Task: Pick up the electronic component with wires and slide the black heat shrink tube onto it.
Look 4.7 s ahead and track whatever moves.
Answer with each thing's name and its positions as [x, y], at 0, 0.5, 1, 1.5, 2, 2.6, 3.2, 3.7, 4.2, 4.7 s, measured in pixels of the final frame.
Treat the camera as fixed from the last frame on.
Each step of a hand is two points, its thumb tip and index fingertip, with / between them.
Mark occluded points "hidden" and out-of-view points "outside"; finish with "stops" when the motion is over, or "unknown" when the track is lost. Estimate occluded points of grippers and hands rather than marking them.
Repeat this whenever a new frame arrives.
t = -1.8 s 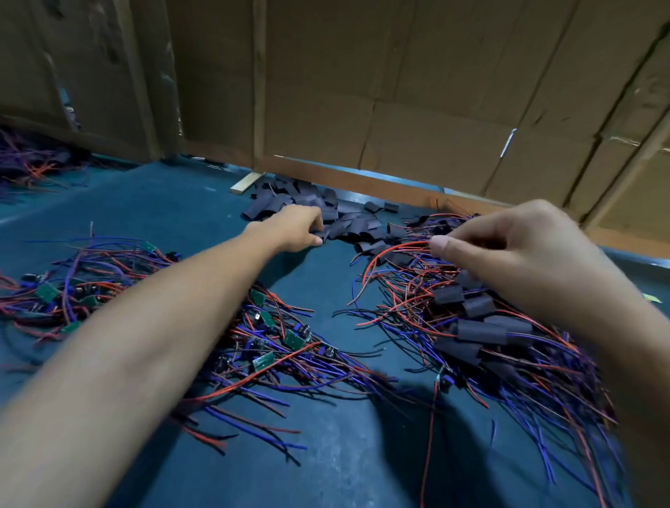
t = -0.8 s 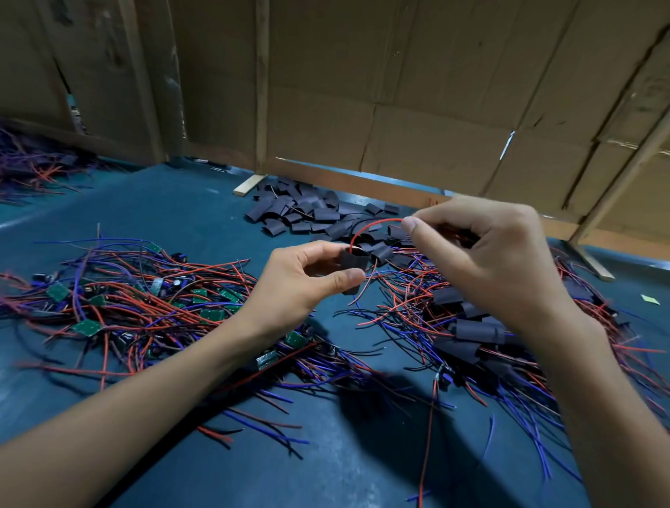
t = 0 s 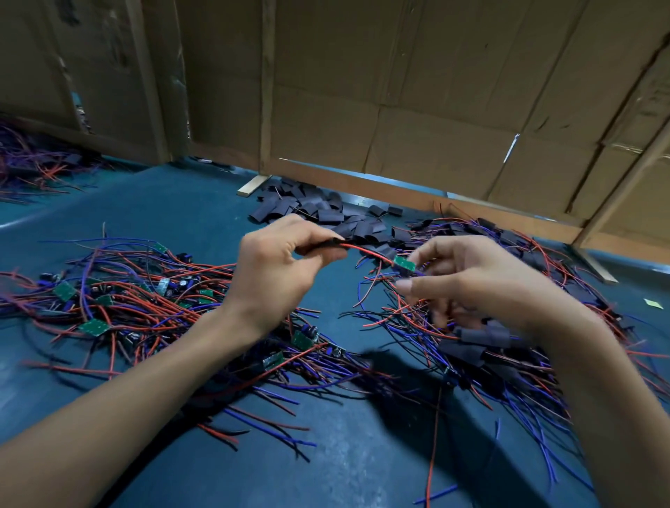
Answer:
green circuit board with wires: [405, 264] [374, 263] [371, 251] [367, 265] [516, 268] [506, 281] stops
black heat shrink tube: [322, 245] [355, 271] [354, 265] [359, 270] [513, 268] [505, 281] stops
green circuit board with wires: [303, 339] [303, 339] [303, 339] [303, 339] [306, 339] [306, 331] [377, 262] [465, 259] [473, 273] [475, 317]
black heat shrink tube: hidden hidden hidden hidden hidden hidden hidden hidden [339, 269] [349, 295]
left hand: [339, 251]/[337, 238] [358, 275]/[355, 249] [365, 277]/[362, 241] [371, 286]/[371, 251] [306, 342]/[316, 327] [307, 352]/[307, 320] [355, 284]/[354, 245] [336, 250]/[325, 249] [347, 283]/[354, 227] [349, 314]/[356, 274]
right hand: [396, 289]/[407, 272] [387, 258]/[384, 261] [387, 253]/[385, 245] [381, 264]/[376, 259] [534, 256]/[539, 256] [315, 324]/[317, 299] [372, 265]/[373, 261] [459, 244]/[441, 261] [468, 272]/[442, 285] [480, 328]/[480, 312]

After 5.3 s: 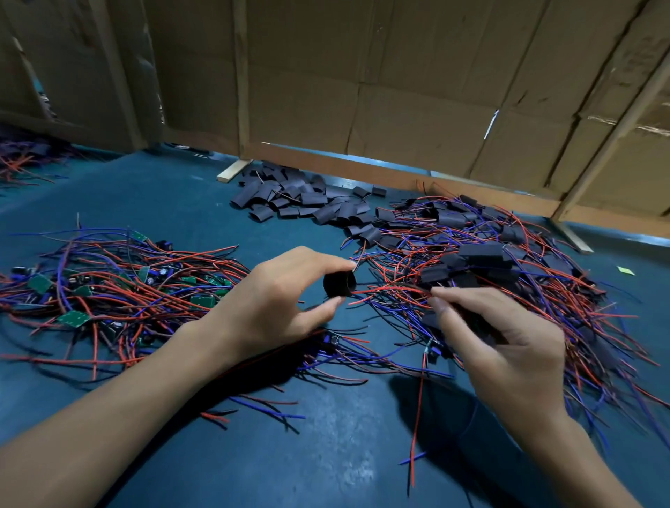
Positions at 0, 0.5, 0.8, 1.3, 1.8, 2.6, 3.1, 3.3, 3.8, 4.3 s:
green circuit board with wires: [440, 301] [409, 315] [393, 312] [396, 310] [390, 307] [385, 318] [512, 247] [498, 260] [482, 269] [463, 279]
black heat shrink tube: [339, 283] [344, 297] [370, 313] [370, 312] [362, 306] [372, 318] [505, 244] [496, 258] [481, 268] [463, 279]
green circuit board with wires: hidden hidden hidden hidden hidden hidden hidden [250, 294] [323, 289] [404, 302]
left hand: [338, 294]/[348, 260] [354, 301]/[367, 279] [371, 313]/[389, 283] [364, 309]/[382, 282] [364, 311]/[377, 282] [380, 326]/[393, 266] [299, 285]/[315, 252] [266, 311]/[288, 305] [322, 291]/[326, 280] [340, 252]/[337, 224]
right hand: [441, 306]/[437, 294] [396, 326]/[413, 308] [405, 322]/[399, 294] [410, 322]/[408, 296] [408, 323]/[401, 303] [404, 328]/[399, 315] [538, 270]/[531, 257] [516, 300]/[499, 289] [446, 300]/[439, 281] [401, 316]/[398, 294]

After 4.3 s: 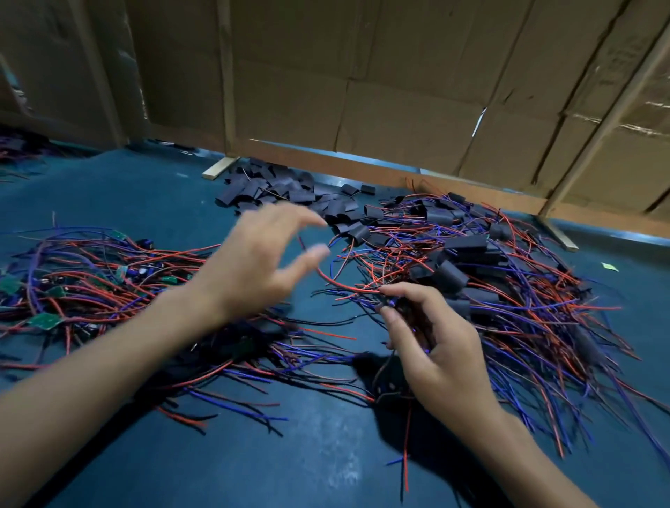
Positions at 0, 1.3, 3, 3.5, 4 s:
green circuit board with wires: [389, 300] [363, 330] [361, 332] hidden hidden
pile of black heat shrink tubes: [291, 194] [305, 195] [288, 257] stops
left hand: [325, 249]/[322, 222] [352, 201]/[323, 183] [293, 147]/[276, 138] unknown
right hand: [386, 314]/[384, 292] [357, 340]/[349, 320] [353, 354]/[345, 330] unknown

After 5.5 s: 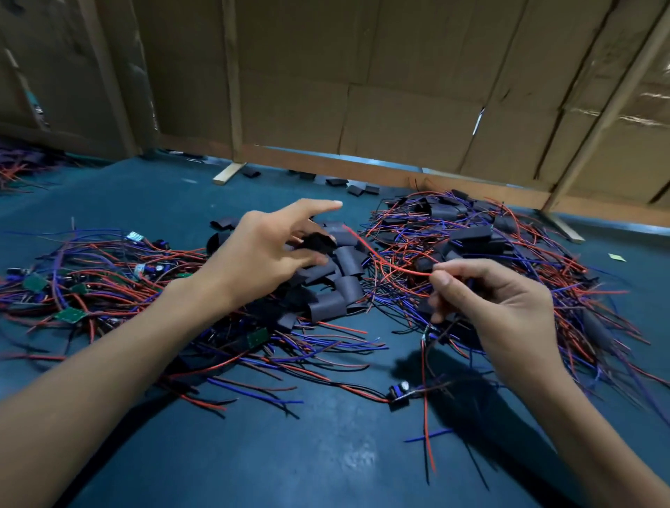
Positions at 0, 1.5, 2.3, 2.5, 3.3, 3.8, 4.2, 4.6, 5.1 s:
green circuit board with wires: [442, 279] [442, 296] [394, 283] [383, 289] [381, 295] [384, 292] [382, 286] [392, 284] [391, 296]
black heat shrink tube: [317, 244] [338, 267] [368, 288] [362, 287] [358, 294] [358, 293] [355, 288] [364, 289] [375, 295]
left hand: [321, 261]/[336, 202] [344, 288]/[355, 249] [364, 295]/[373, 258] [364, 293]/[370, 255] [364, 297]/[368, 265] [367, 297]/[366, 266] [366, 292]/[365, 262] [371, 295]/[373, 259] [389, 298]/[389, 272]
right hand: [441, 279]/[437, 275] [436, 294]/[437, 305] [407, 294]/[402, 286] [399, 306]/[395, 299] [393, 302]/[389, 293] [395, 293]/[391, 297] [402, 284]/[396, 286] [410, 277]/[404, 287] [394, 294]/[390, 287]

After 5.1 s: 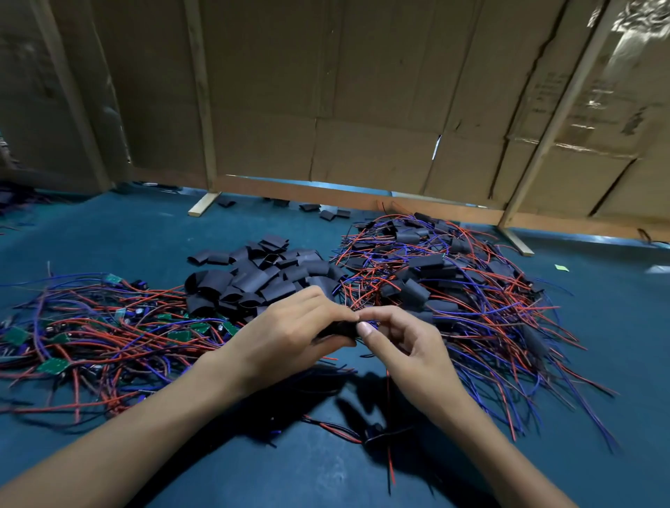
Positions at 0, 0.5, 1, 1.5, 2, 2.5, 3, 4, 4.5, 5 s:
green circuit board with wires: [354, 329] [490, 246] hidden hidden hidden hidden hidden hidden hidden hidden
black heat shrink tube: [340, 329] [487, 245] hidden hidden hidden hidden hidden hidden hidden hidden
black heat shrink tube: hidden hidden hidden [319, 311] [348, 302] [372, 276] [471, 161] hidden hidden hidden
green circuit board with wires: hidden hidden hidden hidden [249, 336] [267, 312] [256, 317] [291, 260] [382, 271] [366, 268]
black heat shrink tube: hidden hidden hidden hidden hidden hidden hidden [266, 326] [266, 329] [299, 287]
left hand: [352, 330]/[351, 307] [246, 330]/[258, 307] [275, 294]/[280, 282] [250, 389]/[241, 347] [266, 357]/[252, 335] [292, 305]/[286, 292] [272, 336]/[249, 304] [272, 257]/[272, 242] [270, 338]/[286, 325] [299, 309]/[306, 262]
right hand: [356, 328]/[353, 320] [499, 254]/[503, 253] [298, 304]/[286, 277] [308, 318]/[319, 296] [337, 301]/[344, 287] [378, 264]/[368, 267] [462, 169]/[464, 160] [294, 278]/[290, 230] [375, 268]/[355, 280] [369, 270]/[355, 263]

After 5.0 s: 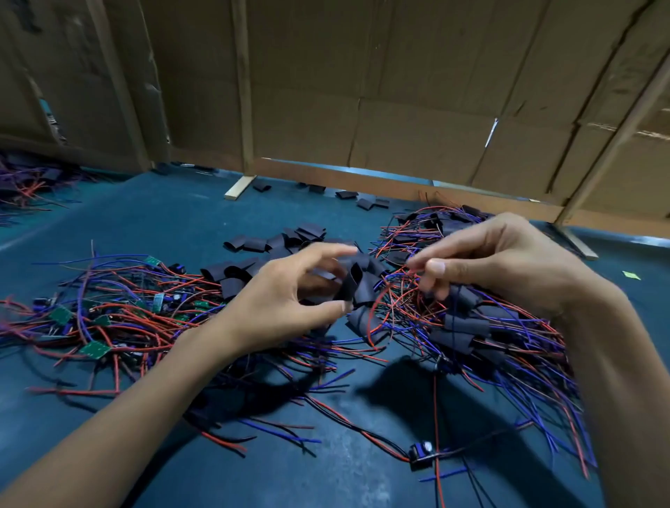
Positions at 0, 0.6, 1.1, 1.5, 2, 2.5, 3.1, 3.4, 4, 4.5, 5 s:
green circuit board with wires: [427, 269] [414, 246] [417, 236] [414, 225] [417, 244] [417, 262] [417, 268] [419, 241] [350, 267] [499, 244] hidden
black heat shrink tube: [348, 285] [357, 297] [365, 300] [362, 293] [348, 270] [348, 276] [325, 264] [326, 257] [338, 266] [495, 244] hidden
left hand: [344, 308]/[354, 256] [357, 319]/[367, 287] [360, 326]/[371, 292] [362, 316]/[365, 282] [355, 293]/[354, 262] [356, 292]/[347, 260] [317, 269]/[332, 247] [319, 267]/[329, 233] [332, 280]/[341, 236] [314, 312]/[321, 286] [304, 269]/[315, 246]
right hand: [431, 271]/[413, 262] [417, 247]/[406, 239] [420, 242]/[409, 229] [414, 231]/[408, 218] [421, 255]/[415, 240] [421, 269]/[411, 256] [374, 290]/[376, 271] [415, 254]/[403, 246] [361, 274]/[351, 265] [525, 244]/[521, 241] [313, 350]/[316, 333]

